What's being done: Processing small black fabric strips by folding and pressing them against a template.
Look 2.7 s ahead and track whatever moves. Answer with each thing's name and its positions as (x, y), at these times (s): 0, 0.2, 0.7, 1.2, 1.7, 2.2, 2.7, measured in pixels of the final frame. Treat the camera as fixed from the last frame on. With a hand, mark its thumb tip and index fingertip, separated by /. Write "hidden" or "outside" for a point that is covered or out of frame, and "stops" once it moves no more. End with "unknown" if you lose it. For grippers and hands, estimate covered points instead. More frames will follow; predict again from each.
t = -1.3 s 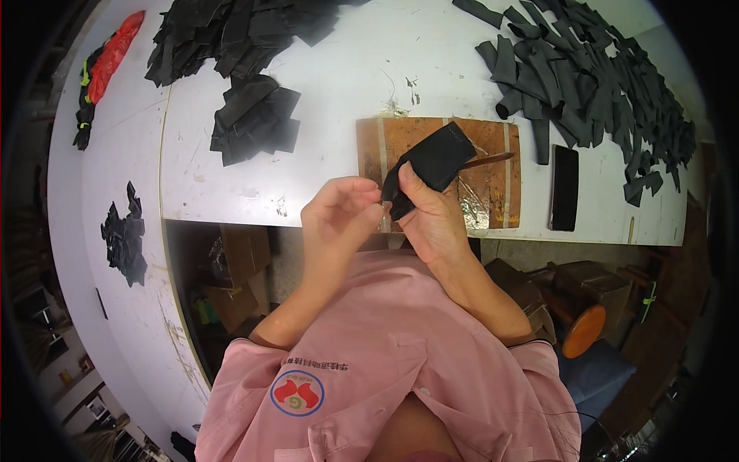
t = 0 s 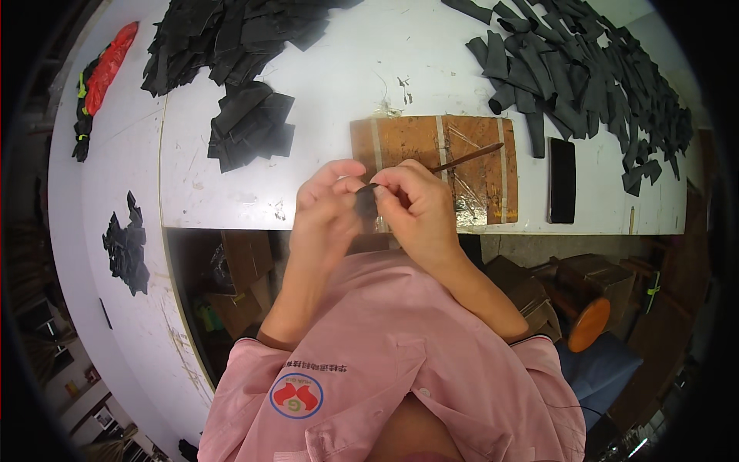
small black fabric sleeve: (366, 202) (370, 189) (390, 266) (452, 150) (452, 164) (433, 141) (473, 160)
left hand: (357, 196)/(358, 170) (353, 202)/(356, 181) (386, 273)/(423, 220) (424, 142)/(456, 119) (452, 163)/(448, 133) (421, 149)/(433, 144) (487, 170)/(483, 150)
right hand: (385, 191)/(385, 182) (379, 193)/(372, 197) (415, 212)/(409, 219) (472, 138)/(467, 157) (453, 151)/(451, 164) (445, 174)/(469, 168) (453, 170)/(454, 162)

